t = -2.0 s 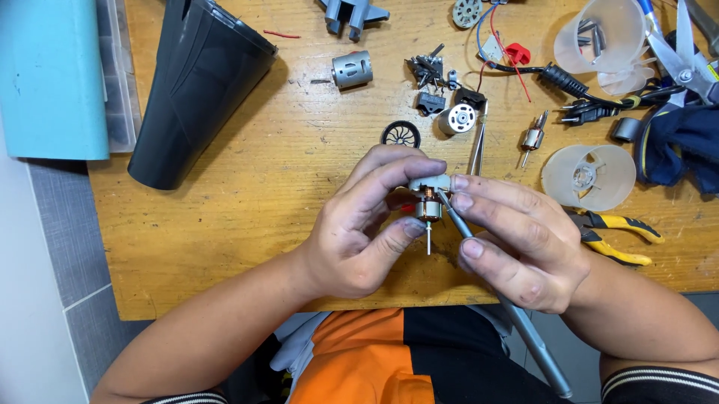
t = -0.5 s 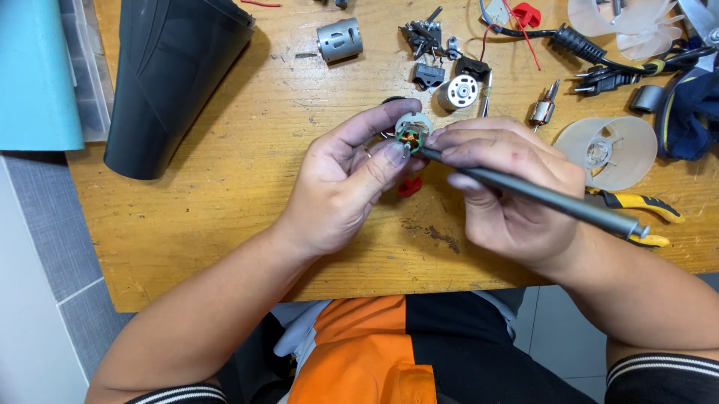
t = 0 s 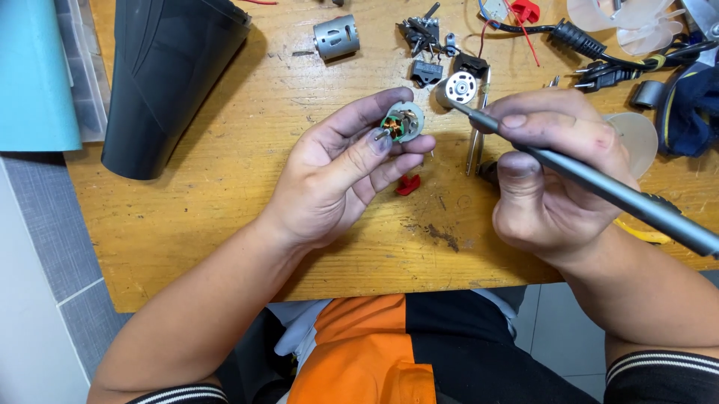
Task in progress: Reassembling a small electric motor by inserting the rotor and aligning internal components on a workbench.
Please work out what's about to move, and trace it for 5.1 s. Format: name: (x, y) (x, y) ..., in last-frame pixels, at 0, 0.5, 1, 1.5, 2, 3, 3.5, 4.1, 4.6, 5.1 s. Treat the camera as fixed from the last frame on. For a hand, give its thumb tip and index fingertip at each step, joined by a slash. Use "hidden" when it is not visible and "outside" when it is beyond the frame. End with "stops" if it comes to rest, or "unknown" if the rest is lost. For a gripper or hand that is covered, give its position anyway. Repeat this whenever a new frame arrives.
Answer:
motor rotor with grey end cap: (399, 123) (406, 136) (407, 138) (411, 138) (421, 144) (422, 157) (415, 146) (401, 162) (353, 118) (354, 116)
grey precision screwdriver: (584, 176) (475, 176) (456, 187) (466, 179) (499, 169) (485, 160) (481, 160) (472, 176) (503, 185) (468, 215)
left hand: (385, 146)/(405, 96) (403, 160)/(402, 109) (403, 160)/(406, 111) (385, 155)/(401, 109) (395, 163)/(408, 120) (412, 182)/(411, 141) (393, 164)/(421, 122) (410, 178)/(414, 146) (371, 129)/(368, 106) (372, 126)/(368, 106)
right hand: (511, 152)/(515, 130) (415, 194)/(442, 142) (424, 173)/(429, 151) (432, 157)/(440, 146) (449, 149)/(449, 144) (450, 151)/(441, 146) (439, 143)/(438, 143) (427, 158)/(426, 156) (467, 182)/(470, 148) (481, 149)/(466, 126)

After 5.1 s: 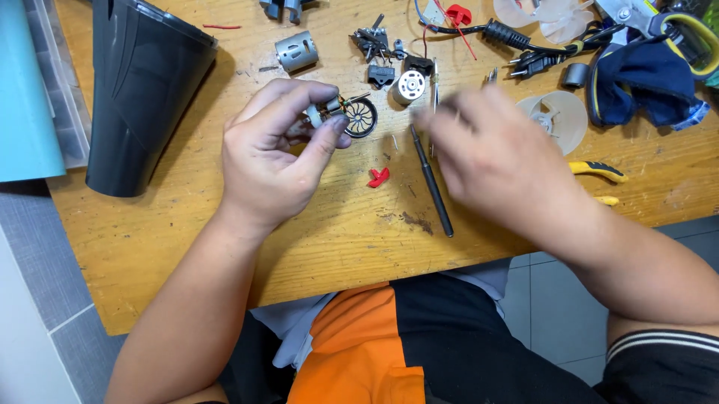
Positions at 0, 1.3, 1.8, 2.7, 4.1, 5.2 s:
motor rotor with grey end cap: (325, 111) (360, 141) (361, 138) (369, 133) (380, 144) (380, 150)
silver motor casing: (409, 86) (395, 128) (397, 128) (402, 128) (403, 133) (403, 137)
left hand: (342, 119)/(336, 100) (369, 149)/(369, 121) (371, 150)/(363, 119) (371, 157)/(373, 109) (387, 162)/(377, 118) (381, 161)/(378, 119)
right hand: (444, 132)/(427, 113) (406, 150)/(400, 104) (407, 148)/(402, 100) (412, 154)/(409, 101) (415, 146)/(409, 105) (412, 157)/(404, 112)

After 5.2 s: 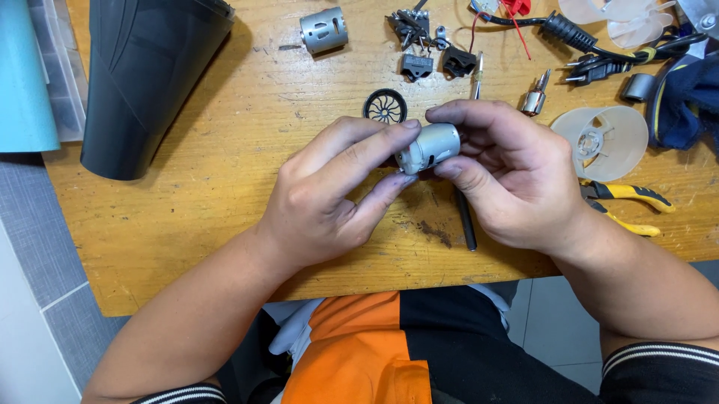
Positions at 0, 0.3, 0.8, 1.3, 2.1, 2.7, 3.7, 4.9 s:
motor rotor with grey end cap: (408, 159) (408, 162) (412, 164) (414, 164) (411, 166) (409, 168) (410, 156) (406, 130)
silver motor casing: (435, 145) (435, 149) (439, 151) (443, 155) (440, 159) (437, 162) (434, 161) (406, 155)
left hand: (407, 170)/(410, 126) (406, 175)/(406, 129) (405, 175)/(408, 132) (405, 175)/(413, 134) (403, 181)/(410, 135) (404, 182)/(409, 136) (416, 204)/(412, 127) (409, 174)/(398, 122)
right hand: (441, 168)/(438, 114) (442, 171)/(438, 119) (445, 176)/(444, 121) (444, 185)/(465, 141) (444, 191)/(463, 150) (437, 190)/(457, 157) (433, 197)/(449, 147) (463, 147)/(441, 127)

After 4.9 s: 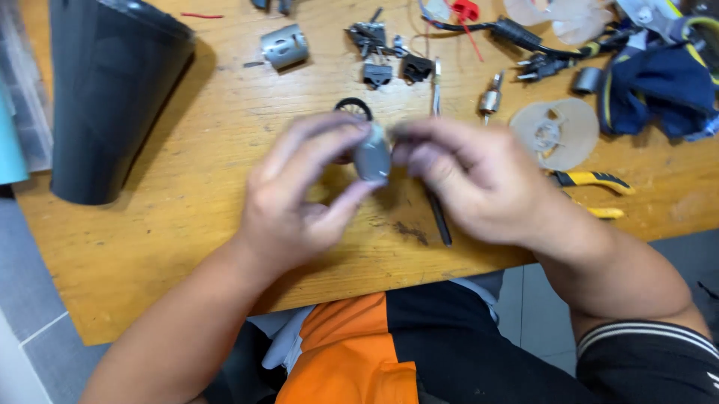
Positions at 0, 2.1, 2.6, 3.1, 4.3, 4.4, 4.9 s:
motor rotor with grey end cap: (370, 135) (327, 100) (325, 110) (357, 134) (381, 158) (381, 160) (383, 166)
silver motor casing: (372, 158) (334, 107) (339, 110) (355, 140) (386, 139) (385, 144) (384, 148)
grey precision screwdriver: (435, 205) hidden hidden outside (514, 166) (518, 164) (521, 170)
left hand: (377, 177)/(360, 128) (338, 114)/(350, 82) (327, 105)/(355, 79) (360, 153)/(366, 106) (379, 166)/(386, 142) (384, 177)/(387, 130) (389, 182)/(385, 130)

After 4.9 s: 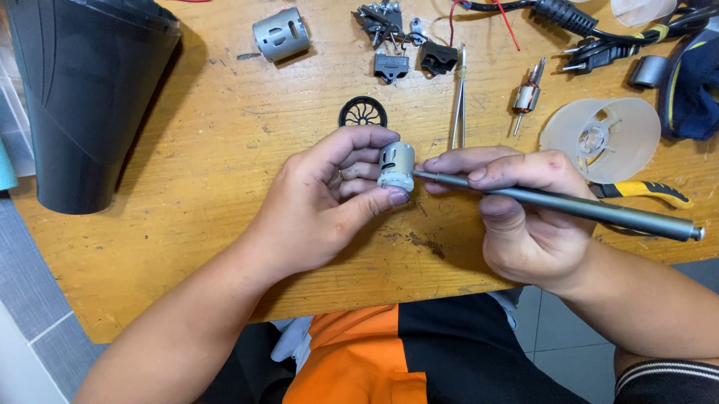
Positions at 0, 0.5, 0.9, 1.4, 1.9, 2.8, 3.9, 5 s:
motor rotor with grey end cap: (394, 182) (396, 180) (395, 180) (396, 184) (395, 186) (398, 179) (362, 172) (393, 199)
silver motor casing: (397, 162) (395, 160) (394, 159) (395, 163) (393, 166) (395, 160) (363, 150) (394, 177)
grey precision screwdriver: (558, 203) (552, 206) (550, 208) (545, 214) (505, 250) (531, 218) (446, 211) (446, 211)
dark blue cloth with yellow trim: (693, 90) (693, 90) (693, 90) (693, 90) (693, 90) (693, 90) (714, 91) outside
left hand: (401, 201)/(398, 141) (401, 200)/(400, 141) (400, 197)/(401, 139) (402, 198)/(400, 144) (398, 199)/(395, 148) (399, 191)/(396, 143) (369, 185)/(355, 126) (386, 205)/(401, 154)
right hand: (495, 200)/(485, 181) (481, 208)/(473, 186) (476, 208)/(467, 188) (465, 206)/(455, 191) (436, 227)/(434, 210) (464, 213)/(454, 194) (672, 97)/(683, 49) outside

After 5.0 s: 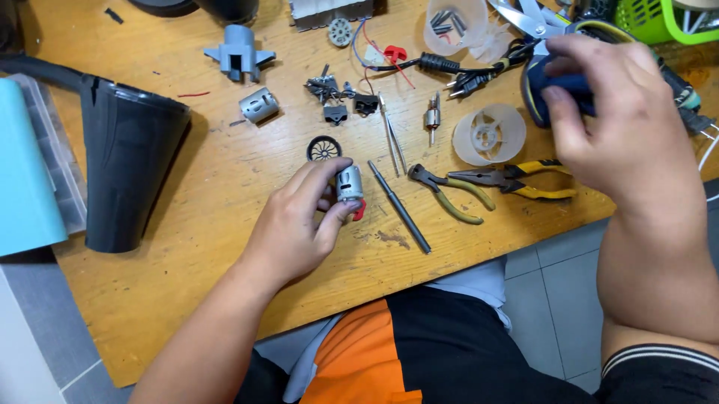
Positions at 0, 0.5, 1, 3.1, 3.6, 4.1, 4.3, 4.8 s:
motor rotor with grey end cap: (352, 200) (354, 205) (344, 196) (343, 202) (348, 206) (347, 198) (345, 187) (337, 175)
silver motor casing: (349, 183) (354, 191) (343, 180) (348, 189) (351, 194) (347, 181) (345, 173) (335, 163)
dark blue cloth with yellow trim: (556, 88) (540, 84) hidden hidden hidden hidden hidden hidden
end-cutting nippers with olive handles: (447, 191) (447, 191) (447, 191) (447, 191) (447, 191) (434, 185) (429, 178) (429, 178)
left hand: (348, 206)/(350, 165) (352, 212)/(355, 176) (345, 207)/(343, 167) (346, 209)/(351, 176) (351, 214)/(354, 181) (350, 204)/(348, 166) (348, 197)/(344, 159) (341, 185)/(333, 145)

